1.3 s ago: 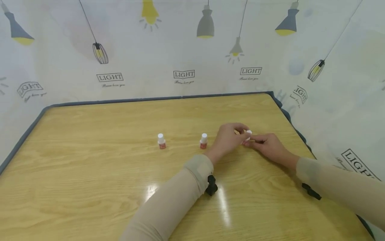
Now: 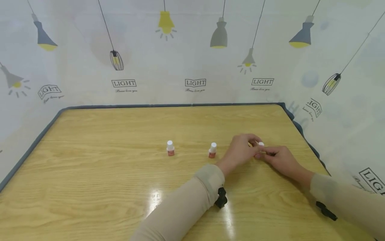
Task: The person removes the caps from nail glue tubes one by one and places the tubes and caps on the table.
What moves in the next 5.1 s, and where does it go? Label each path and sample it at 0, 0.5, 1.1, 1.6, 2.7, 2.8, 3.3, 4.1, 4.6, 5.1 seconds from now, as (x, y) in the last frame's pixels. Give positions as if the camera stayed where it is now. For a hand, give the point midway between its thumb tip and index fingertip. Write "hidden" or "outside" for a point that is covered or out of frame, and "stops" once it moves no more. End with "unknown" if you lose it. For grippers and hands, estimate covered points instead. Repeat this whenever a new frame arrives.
white nail glue brush cap: (260, 145) (260, 145) (260, 146) (261, 146) (261, 144) (261, 145) (261, 144) (261, 141) (257, 139) (252, 140)
left hand: (260, 143) (259, 142) (258, 143) (260, 144) (259, 143) (259, 144) (261, 143) (260, 140) (256, 137) (250, 139)

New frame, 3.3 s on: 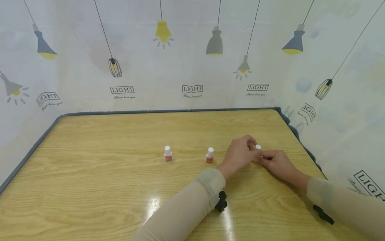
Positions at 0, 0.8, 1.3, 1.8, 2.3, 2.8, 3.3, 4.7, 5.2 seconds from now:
white nail glue brush cap: (257, 148) (257, 145) (254, 143) (248, 144) (248, 147) (248, 146) (246, 144) (243, 152) (248, 154)
left hand: (257, 147) (256, 144) (253, 141) (247, 143) (246, 145) (249, 144) (244, 143) (241, 152) (242, 154)

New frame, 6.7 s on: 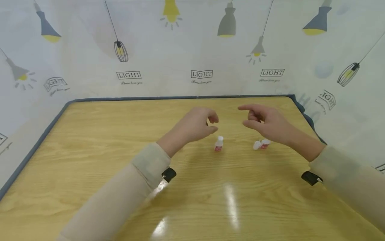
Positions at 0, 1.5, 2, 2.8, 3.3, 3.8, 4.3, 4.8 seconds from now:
left hand: (217, 126) (222, 138) stops
right hand: (239, 116) (217, 150) (217, 148) (217, 150) (219, 151) (218, 151) (220, 152) (217, 149)

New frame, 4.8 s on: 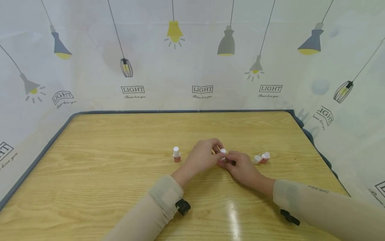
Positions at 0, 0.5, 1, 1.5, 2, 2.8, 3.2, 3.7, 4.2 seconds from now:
white nail glue brush cap: (223, 152) (222, 152) (222, 152) (222, 152) (223, 152) (222, 148) (219, 144) (213, 141) (214, 142)
left hand: (223, 150) (223, 151) (223, 149) (223, 150) (224, 150) (222, 147) (220, 142) (211, 141) (212, 146)

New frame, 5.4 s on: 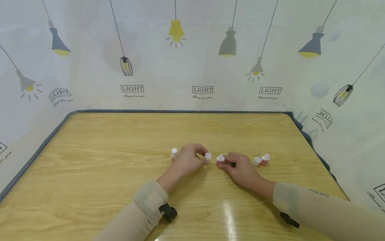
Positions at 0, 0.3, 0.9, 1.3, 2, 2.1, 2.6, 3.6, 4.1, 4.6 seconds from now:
white nail glue brush cap: (208, 157) (208, 165) (206, 161) (204, 160) (203, 159) (203, 159) (203, 159) (207, 160) stops
left hand: (209, 156) (207, 165) (206, 160) (204, 158) (202, 159) (202, 159) (204, 159) (207, 159) (208, 159) (203, 171)
right hand: (217, 163) (218, 163) (218, 163) (218, 163) (218, 163) (218, 163) (221, 165) (216, 165) (215, 163) (217, 150)

